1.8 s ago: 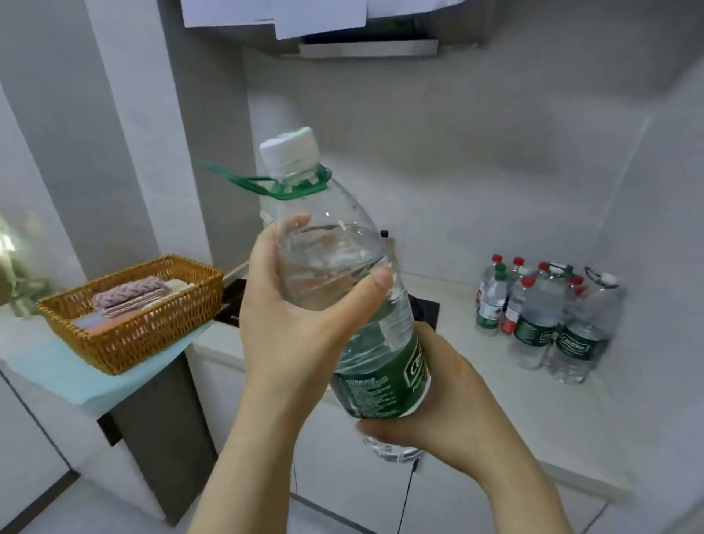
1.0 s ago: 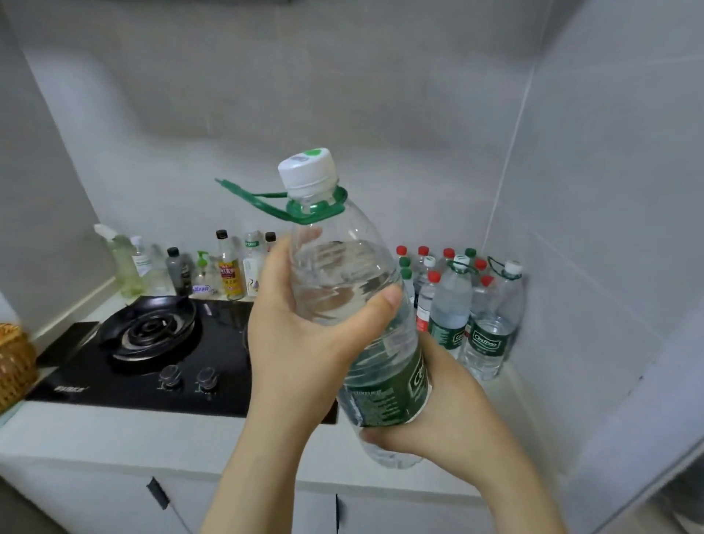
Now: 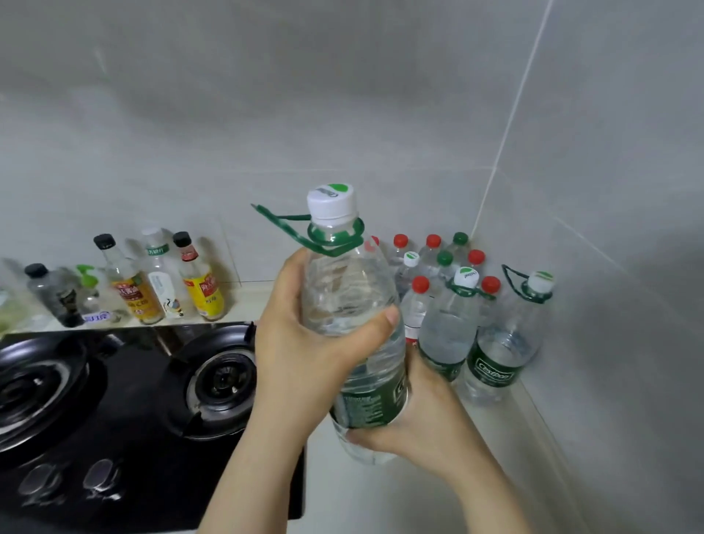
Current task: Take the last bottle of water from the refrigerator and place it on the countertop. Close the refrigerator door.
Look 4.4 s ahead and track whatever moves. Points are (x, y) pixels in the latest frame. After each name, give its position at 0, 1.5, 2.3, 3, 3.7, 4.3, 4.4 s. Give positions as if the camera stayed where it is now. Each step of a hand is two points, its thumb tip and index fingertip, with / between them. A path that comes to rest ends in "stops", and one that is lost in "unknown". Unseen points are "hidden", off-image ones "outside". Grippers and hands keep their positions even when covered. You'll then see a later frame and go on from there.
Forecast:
large water bottle with green label and handle: (354, 330) (382, 319) (384, 324) (390, 321) (338, 334) (338, 334) hidden
left hand: (402, 317)/(349, 255) (400, 322)/(387, 285) (400, 327)/(392, 289) (403, 331)/(381, 287) (275, 263)/(252, 205) outside outside
right hand: (344, 439)/(369, 347) (369, 375)/(388, 331) (366, 377)/(388, 346) (389, 382)/(407, 364) (331, 259)/(347, 216) outside outside

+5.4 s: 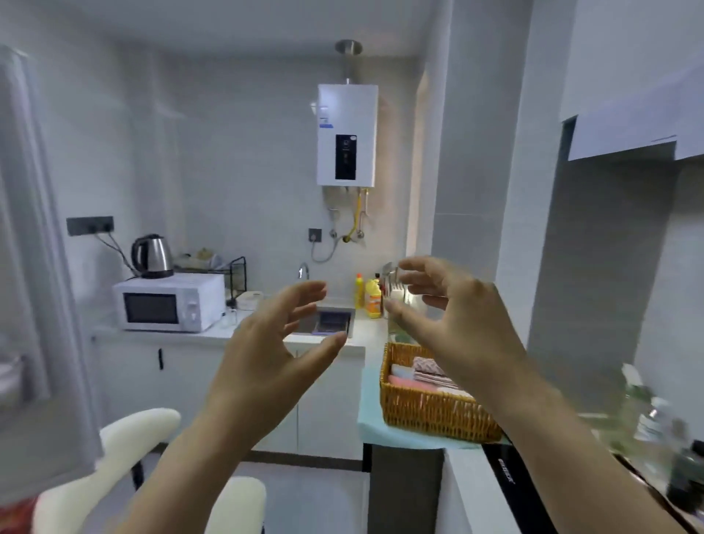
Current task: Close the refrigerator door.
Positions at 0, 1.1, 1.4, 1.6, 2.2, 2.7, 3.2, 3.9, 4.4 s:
white refrigerator door: (39, 286) (39, 286) (39, 286) (39, 286) (39, 286) (39, 286) (6, 257) outside hidden
left hand: (357, 345)/(342, 287) outside outside outside outside (15, 366)/outside outside outside unknown
right hand: (382, 302)/(395, 257) outside outside outside outside (57, 309)/(59, 283) (44, 329)/(50, 285) outside outside

